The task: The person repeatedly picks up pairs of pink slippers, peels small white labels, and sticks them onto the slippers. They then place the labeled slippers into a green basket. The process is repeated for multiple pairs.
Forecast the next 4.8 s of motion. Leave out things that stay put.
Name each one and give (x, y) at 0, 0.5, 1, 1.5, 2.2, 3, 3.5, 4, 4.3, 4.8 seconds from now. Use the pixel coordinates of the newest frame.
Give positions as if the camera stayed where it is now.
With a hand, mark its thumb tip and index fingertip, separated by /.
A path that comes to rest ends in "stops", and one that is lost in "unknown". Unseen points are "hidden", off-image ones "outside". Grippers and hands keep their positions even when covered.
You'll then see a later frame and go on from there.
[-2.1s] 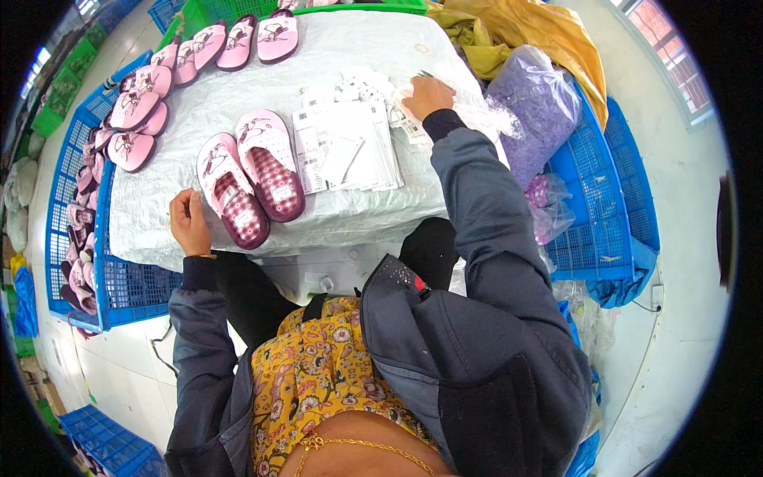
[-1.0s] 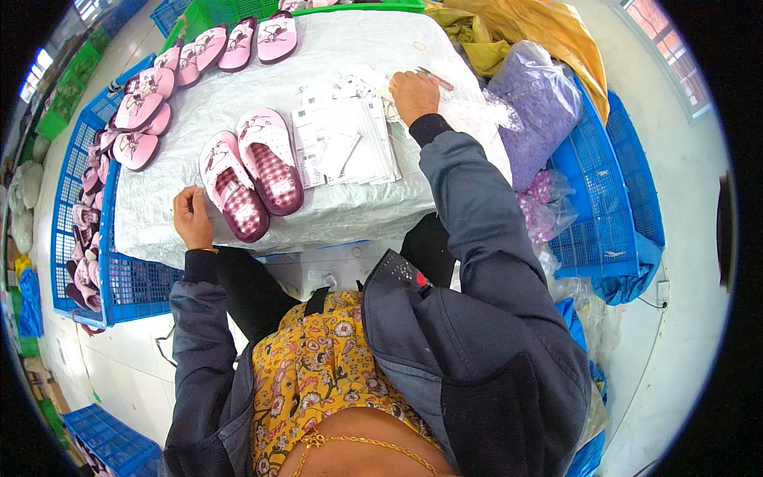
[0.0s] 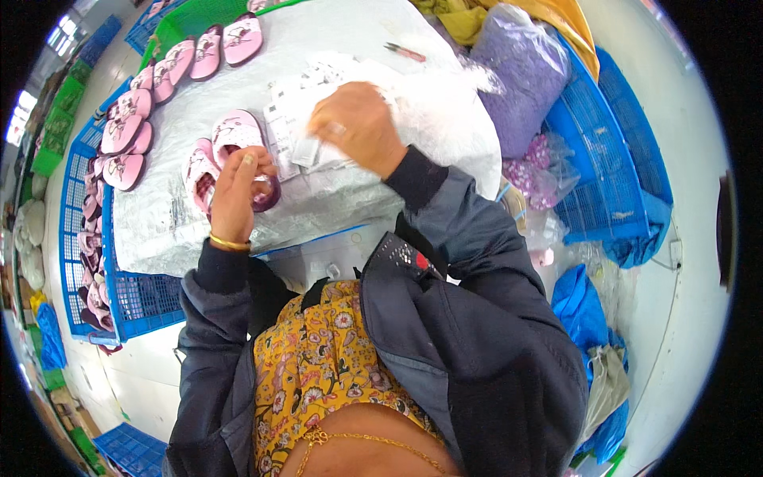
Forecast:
pink paper hang tag: (308, 145) (311, 176) (312, 174) (323, 168) (325, 139) (325, 133) (326, 189) (337, 185) (320, 159) hidden
thin clear plastic tag fastener: hidden hidden hidden (350, 148) (354, 146) (355, 147) (353, 169) (348, 176) (391, 137) (333, 211)
left hand: (247, 155)/(267, 155) (309, 154)/(316, 158) (305, 154)/(307, 158) (313, 156)/(313, 156) (301, 139)/(296, 139) (317, 142)/(314, 136) (313, 169)/(330, 162) (340, 174)/(339, 176) (297, 189)/(300, 193) (328, 212)/(324, 208)
right hand: (315, 131)/(323, 128) (354, 191)/(361, 170) (369, 118)/(369, 115) (352, 147)/(351, 141) (355, 146)/(355, 146) (355, 148)/(358, 143) (360, 172)/(360, 166) (358, 177)/(362, 169) (392, 139)/(396, 127) (344, 213)/(339, 196)

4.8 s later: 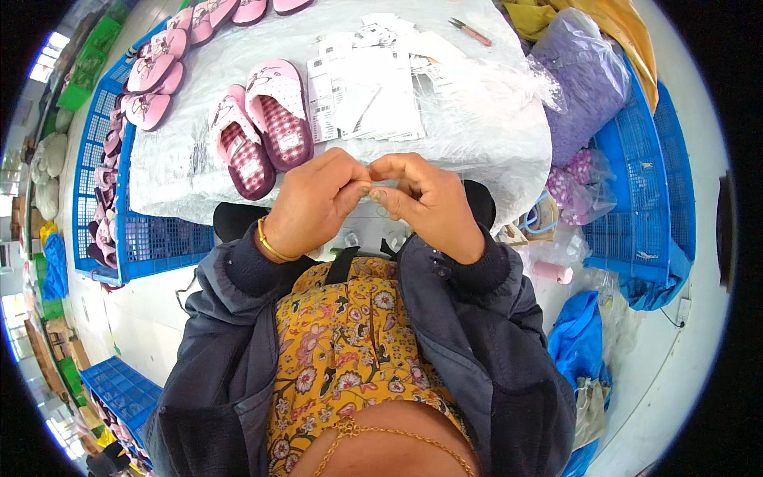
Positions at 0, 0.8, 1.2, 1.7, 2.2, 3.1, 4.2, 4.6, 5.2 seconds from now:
white barcode label: hidden (318, 88) (337, 100) (336, 163) (328, 174) (329, 214) (331, 212) (333, 215) (331, 204)
thin clear plastic tag fastener: (367, 187) (377, 178) (376, 163) (347, 165) (345, 172) (342, 186) (346, 181) (346, 185) (354, 181)
left hand: (362, 187)/(358, 182) (323, 139)/(320, 127) (305, 149)/(306, 141) (327, 207)/(313, 173) (320, 195)/(325, 182) (318, 190)/(320, 182) (334, 194)/(340, 196) (336, 196)/(338, 203) (331, 195)/(331, 199)
right hand: (379, 192)/(377, 171) (380, 182)/(375, 173) (378, 166)/(376, 163) (349, 167)/(351, 164) (342, 183)/(341, 174) (346, 188)/(347, 180) (347, 183)/(348, 176) (348, 185)/(349, 179) (355, 185)/(355, 176)

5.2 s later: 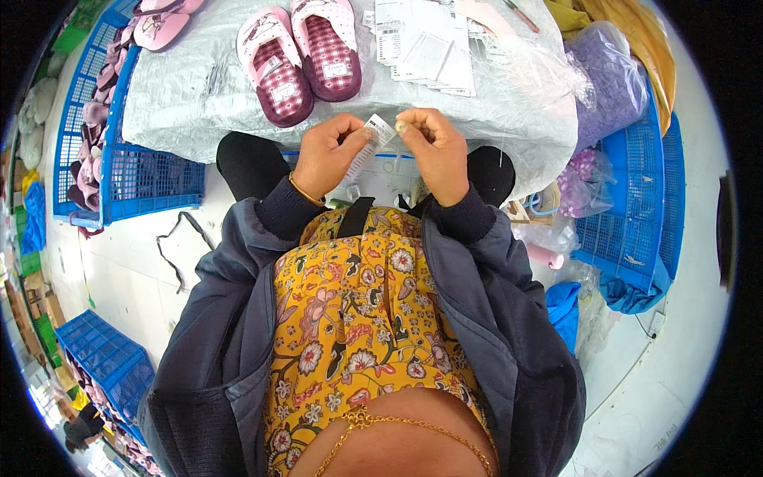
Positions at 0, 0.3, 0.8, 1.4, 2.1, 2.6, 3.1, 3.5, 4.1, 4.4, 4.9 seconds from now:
white barcode label: (367, 145) (368, 144) (382, 141) (364, 177) (410, 134) (412, 137) (407, 135) (414, 130) (410, 127) (400, 124) (413, 139)
translucent white care label: hidden hidden hidden hidden (427, 69) (431, 66) (430, 71) (422, 82) (403, 84) stops
thin clear plastic tag fastener: (398, 125) (391, 135) (384, 136) (379, 151) (428, 133) (428, 135) (426, 131) (437, 121) hidden hidden hidden
left hand: (370, 135)/(368, 140) (370, 135)/(367, 138) (374, 146)/(369, 142) (370, 144)/(365, 143) (417, 80)/(427, 60) (420, 80)/(426, 60) (400, 85)/(408, 72) (387, 76)/(393, 71) (373, 78)/(377, 76) (378, 88)/(376, 80) (360, 89)/(366, 81)
right hand: (399, 130)/(399, 121) (392, 138)/(393, 124) (389, 139)/(388, 130) (388, 158)/(393, 148) (431, 134)/(433, 126) (429, 137)/(432, 128) (427, 132)/(430, 124) (439, 122)/(439, 116) (427, 85)/(424, 82) (420, 82)/(421, 80) (434, 91)/(430, 89)

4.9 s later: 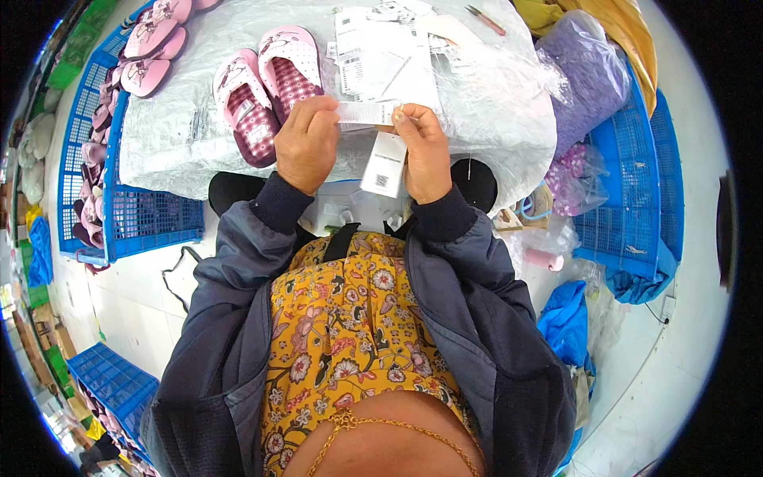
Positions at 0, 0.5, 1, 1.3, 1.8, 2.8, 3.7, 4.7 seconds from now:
white barcode label: (384, 165) (396, 191) (395, 203) (396, 204) (388, 210) (420, 192) (427, 188) (403, 176)
translucent white care label: (365, 113) (352, 132) (357, 137) (372, 146) (366, 210) (402, 191) (403, 192) (393, 191)
small white QR code tag: hidden hidden hidden hidden hidden hidden (371, 22) (400, 102)
thin clear plastic tag fastener: hidden (379, 137) (379, 147) (382, 149) (372, 166) hidden (428, 158) (392, 113)
left hand: (328, 123)/(331, 114) (349, 140)/(347, 125) (356, 145)/(353, 138) (363, 157)/(361, 149) (363, 157)/(359, 158) (381, 28)/(371, 21) (367, 17)/(352, 15) (381, 105)/(391, 88)
right hand: (399, 115)/(396, 113) (381, 139)/(384, 136) (380, 147)/(384, 134) (381, 151)/(382, 141) (381, 168)/(386, 158) (415, 169)/(418, 164) (428, 158)/(427, 156) (393, 117)/(407, 94)

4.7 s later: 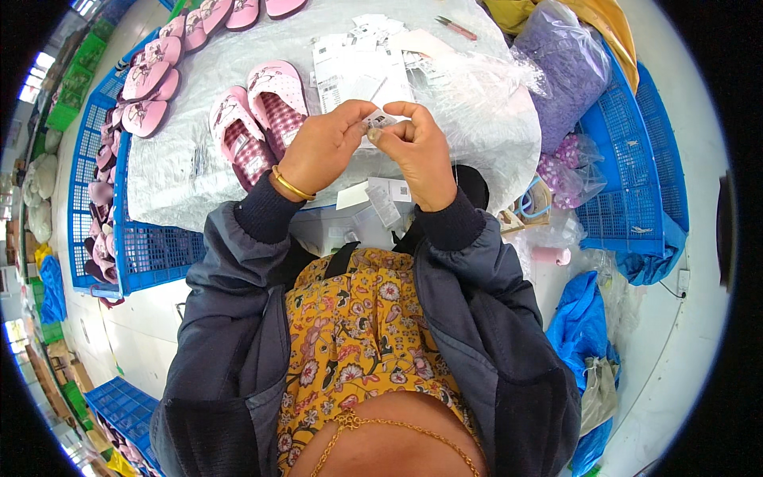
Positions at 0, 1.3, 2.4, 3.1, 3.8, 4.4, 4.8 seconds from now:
pink slipper with plaid insole: (241, 137) (217, 130) (254, 150) stops
pink slipper with plaid insole: (279, 107) (262, 115) (271, 104) (268, 102) (246, 110) (218, 121) (218, 121)
pink paper hang tag: (354, 196) (300, 205) (309, 192) (309, 191) hidden hidden hidden
white barcode label: (391, 190) (329, 216) (335, 189) (334, 191) (324, 188) hidden hidden
translucent white care label: (383, 205) (316, 224) hidden hidden hidden hidden hidden
thin clear plastic tag fastener: (373, 132) (303, 167) hidden hidden hidden hidden hidden
left hand: (361, 126)/(369, 109) (270, 140)/(272, 124) (271, 114)/(281, 104) (273, 113)/(279, 104) (255, 106)/(259, 91) (250, 137)/(259, 118) (254, 137)/(263, 117)
right hand: (373, 136)/(385, 112) (305, 163)/(307, 162) (290, 119)/(295, 109) (287, 118)/(293, 110) (273, 114)/(275, 110) (272, 139)/(270, 120) (277, 134)/(271, 120)

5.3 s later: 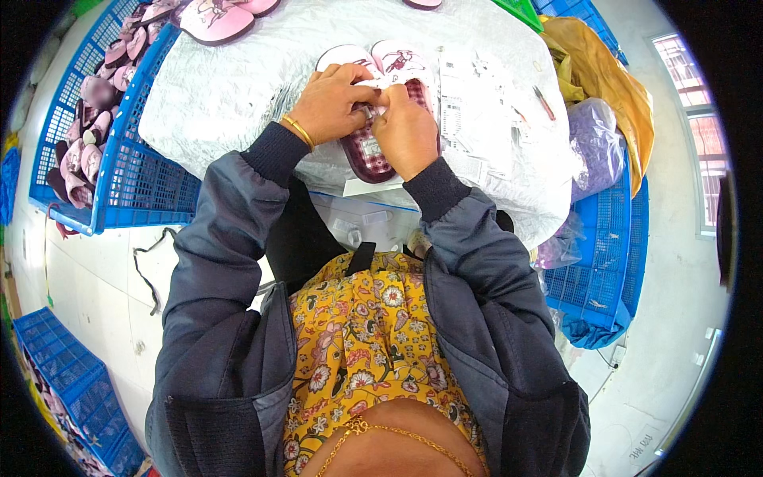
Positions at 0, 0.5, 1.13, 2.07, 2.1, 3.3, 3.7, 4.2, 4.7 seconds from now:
pink paper hang tag: hidden hidden hidden (406, 176) (405, 176) (408, 178) (404, 179) (395, 188) (396, 195)
small white QR code tag: hidden hidden hidden (398, 144) (398, 144) (401, 144) (396, 147) (393, 159) hidden
left hand: (359, 109)/(376, 97) (366, 98)/(373, 90) (362, 83)/(358, 78) (355, 72)/(354, 74) (355, 71)/(353, 75) (357, 136)/(358, 130) (355, 129)/(354, 121) stops
right hand: (385, 114)/(386, 101) (383, 115)/(388, 102) (405, 201)/(416, 180) (423, 156)/(420, 145) (422, 156)/(420, 145) (423, 154)/(421, 141) (416, 159)/(412, 147) (410, 148)/(410, 133) (371, 129)/(373, 123)

